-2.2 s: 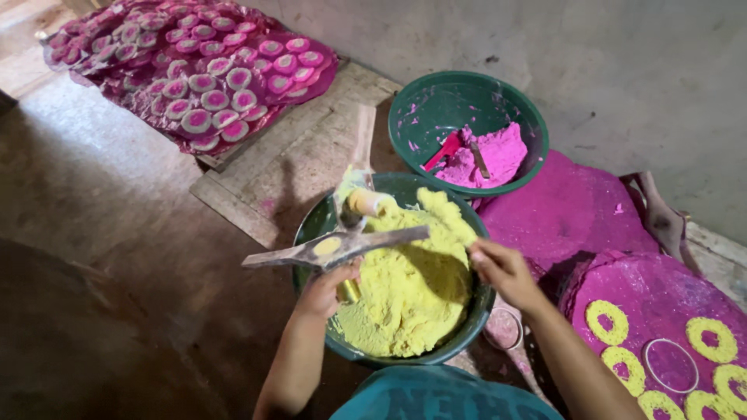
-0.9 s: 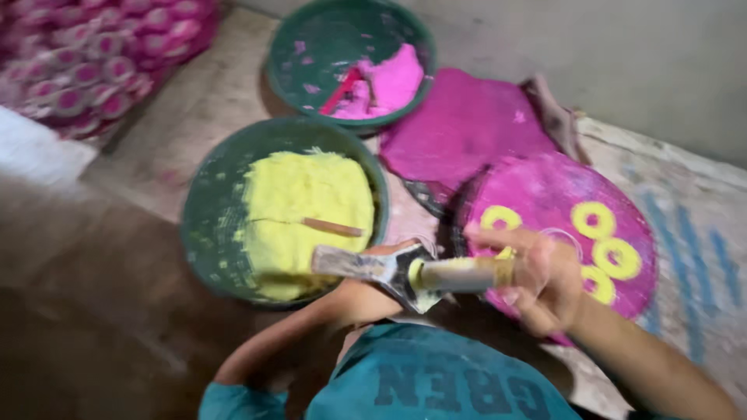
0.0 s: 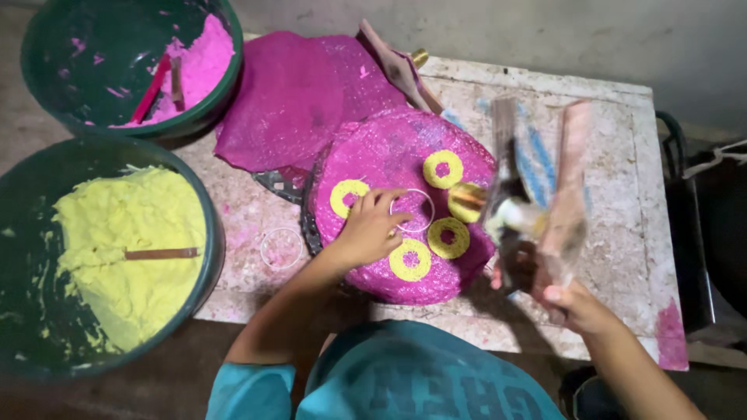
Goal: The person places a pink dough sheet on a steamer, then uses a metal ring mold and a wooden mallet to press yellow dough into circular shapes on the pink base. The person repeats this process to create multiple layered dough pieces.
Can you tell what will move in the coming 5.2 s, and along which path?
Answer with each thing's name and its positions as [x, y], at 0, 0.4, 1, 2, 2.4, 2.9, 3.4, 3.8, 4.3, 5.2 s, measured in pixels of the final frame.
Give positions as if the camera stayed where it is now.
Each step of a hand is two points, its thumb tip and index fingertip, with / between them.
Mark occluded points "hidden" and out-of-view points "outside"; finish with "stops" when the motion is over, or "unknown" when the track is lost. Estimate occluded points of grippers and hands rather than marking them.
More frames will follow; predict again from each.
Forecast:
wooden dough press with brass barrel, yellow-stained: [525, 216] [449, 225] [424, 197] [403, 183] [425, 203] [538, 232] [557, 246] [527, 221] [526, 236] [398, 193]
thin white ring mold: [411, 210] hidden hidden [387, 208] [387, 208] [397, 212] [380, 157] [380, 157] [371, 214] [375, 210]
left hand: [398, 236]/[411, 217] [378, 161]/[403, 148] [354, 138]/[369, 123] [348, 116]/[356, 119] [365, 141]/[381, 138] [411, 234]/[394, 177] [332, 143]/[339, 129] [324, 244]/[310, 227] [361, 236]/[355, 180] [316, 125]/[337, 138]
right hand: [549, 291]/[503, 249] [512, 260]/[460, 257] [472, 207]/[459, 244] [431, 200]/[435, 226] [463, 223]/[459, 260] [575, 281]/[513, 266] [583, 305]/[527, 273] [548, 273]/[498, 249] [548, 290]/[498, 263] [442, 198]/[445, 239]

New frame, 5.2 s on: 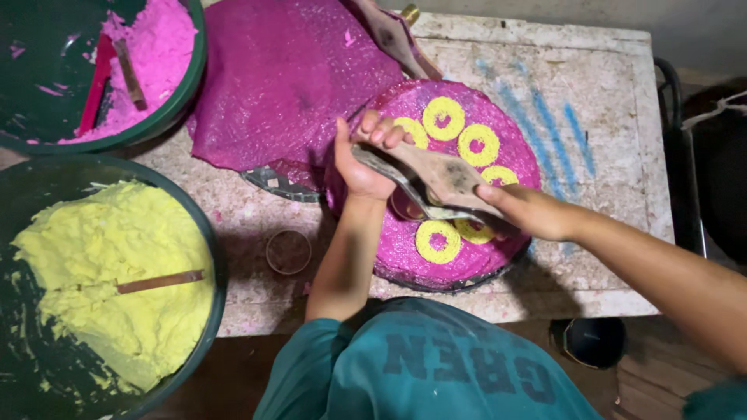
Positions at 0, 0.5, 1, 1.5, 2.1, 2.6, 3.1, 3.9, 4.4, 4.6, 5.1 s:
wooden dough press with brass barrel, yellow-stained: [438, 187] [435, 179] [418, 190] [552, 161] [576, 205] [584, 203] [553, 210] [572, 212] [567, 215] [563, 212] [519, 220]
thin white ring mold: [402, 200] [410, 200] [411, 199] [413, 198] [412, 198] [382, 159] [386, 164] [380, 157] [382, 158] [367, 147] [367, 147]
left hand: [337, 119]/[365, 132] [353, 124]/[367, 139] [333, 131]/[350, 146] [414, 191]/[427, 168] [411, 226]/[414, 166] [388, 190]/[371, 121] [378, 188]/[375, 167] [404, 179]/[405, 179] [417, 209]/[418, 207] [393, 204]/[402, 187] [411, 237]/[394, 179]
right hand: [485, 187]/[483, 224] [472, 188]/[483, 207] [449, 194]/[450, 210] [601, 190]/[548, 213] [609, 250]/[546, 236] [615, 250]/[552, 237] [585, 260]/[532, 251] [599, 260]/[543, 243] [596, 260]/[540, 243] [595, 258]/[538, 241] [536, 273]/[504, 258]

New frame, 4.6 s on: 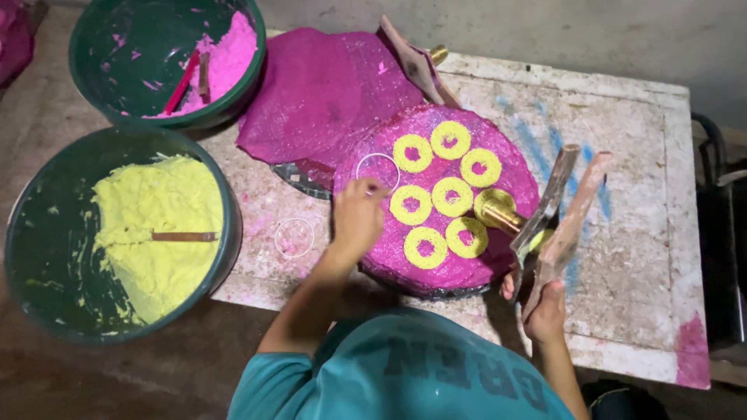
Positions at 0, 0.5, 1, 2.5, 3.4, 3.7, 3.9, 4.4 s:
wooden dough press with brass barrel, yellow-stained: [537, 239] [484, 235] [240, 348] outside [56, 206] [46, 229] [17, 228] outside
spreading knife with long reddish-brown handle: [180, 236] [180, 236] [180, 236] [167, 164] [93, 199] [35, 236] [32, 215] outside
left hand: [377, 210]/[387, 196] [381, 235]/[371, 179] [254, 345]/[266, 319] [28, 256]/[12, 238] [66, 227]/[31, 187] [59, 244]/[48, 204] [44, 236]/[8, 200] outside
right hand: [563, 287]/[516, 269] [492, 286]/[472, 276] [270, 371]/[276, 308] [167, 173]/[160, 162] [80, 207]/[88, 201] [47, 235]/[13, 230] [57, 214]/[25, 200] [21, 202]/outside

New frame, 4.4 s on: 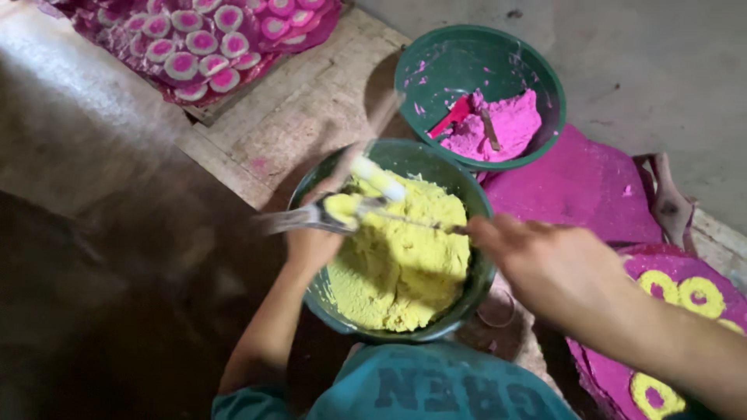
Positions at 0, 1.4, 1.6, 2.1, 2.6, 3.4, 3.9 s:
wooden dough press with brass barrel, yellow-stained: [344, 198] [502, 275] [530, 349] outside [739, 396] [663, 307] [675, 298]
spreading knife with long reddish-brown handle: [453, 229] [404, 292] stops
left hand: [362, 213]/[358, 192] [476, 325]/[491, 291] [513, 359]/[512, 332] outside [726, 290]/outside [606, 215]/[620, 226] [630, 210]/[641, 222]
right hand: [497, 254]/[465, 225] [597, 236]/[551, 188] [629, 387]/[648, 338] outside outside [712, 342]/[675, 370] [718, 334]/[682, 343]

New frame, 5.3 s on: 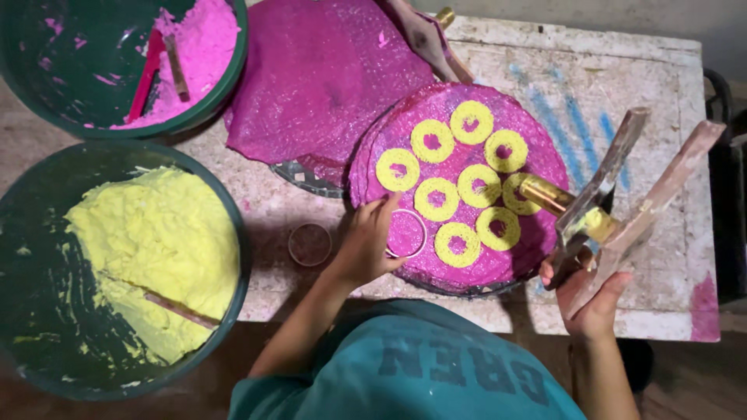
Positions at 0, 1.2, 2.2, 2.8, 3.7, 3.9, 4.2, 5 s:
wooden dough press with brass barrel, yellow-stained: [601, 222] [408, 221] [483, 211] [464, 130] [303, 85] stops
wooden dough press with brass barrel, pink-stained: [424, 35] [424, 35] [424, 35] [424, 35] [415, 25] [416, 14] [411, 150] [426, 204]
thin white ring mold: [403, 233] [393, 246] [393, 246] [340, 239] [310, 244] [306, 256] stops
left hand: [406, 260]/[397, 195] [313, 176]/[333, 186] [405, 229]/[383, 196] [362, 263]/[312, 217] [323, 236]/[312, 216] [340, 214]/[331, 194] [330, 122]/[344, 100] [355, 148]/[361, 170]
right hand: [636, 279]/[573, 249] [450, 224]/[464, 249] [534, 221]/[530, 250] [484, 190]/[470, 192] [426, 62]/[442, 43] [435, 46]/[447, 26] [457, 173]/[455, 186] [453, 219]/[462, 216]

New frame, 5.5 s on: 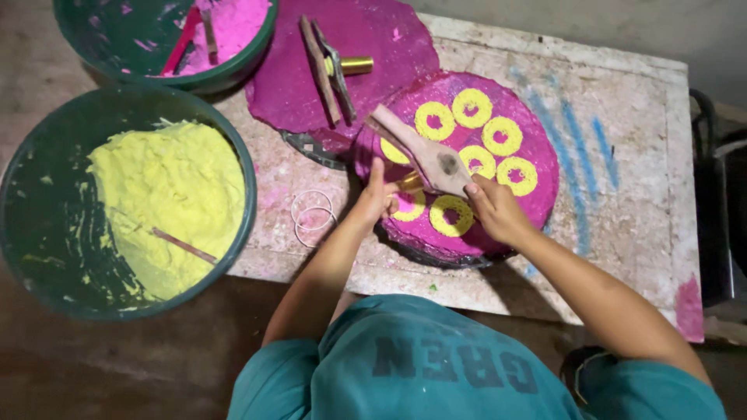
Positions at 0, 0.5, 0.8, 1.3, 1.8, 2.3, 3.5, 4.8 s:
wooden dough press with brass barrel, pink-stained: [439, 169] [462, 167] [315, 397] outside outside [33, 6] [40, 65] [21, 159]
small spreading knife with dark brown handle: [210, 37] [210, 37] [210, 37] [210, 37] [210, 37] outside [142, 38] [85, 164]
left hand: [401, 185]/[397, 162] [389, 198]/[394, 164] [384, 344]/[387, 343] [139, 293]/[155, 283] [88, 119]/[115, 115] [93, 41]/[92, 36] [100, 83]/[62, 44] [82, 172]/[77, 156]
right hand: [470, 182]/[476, 202] [480, 196]/[478, 192] [421, 341]/[423, 279] [167, 305]/[218, 284] outside [242, 14]/outside [171, 32]/[126, 30] [114, 181]/[52, 155]

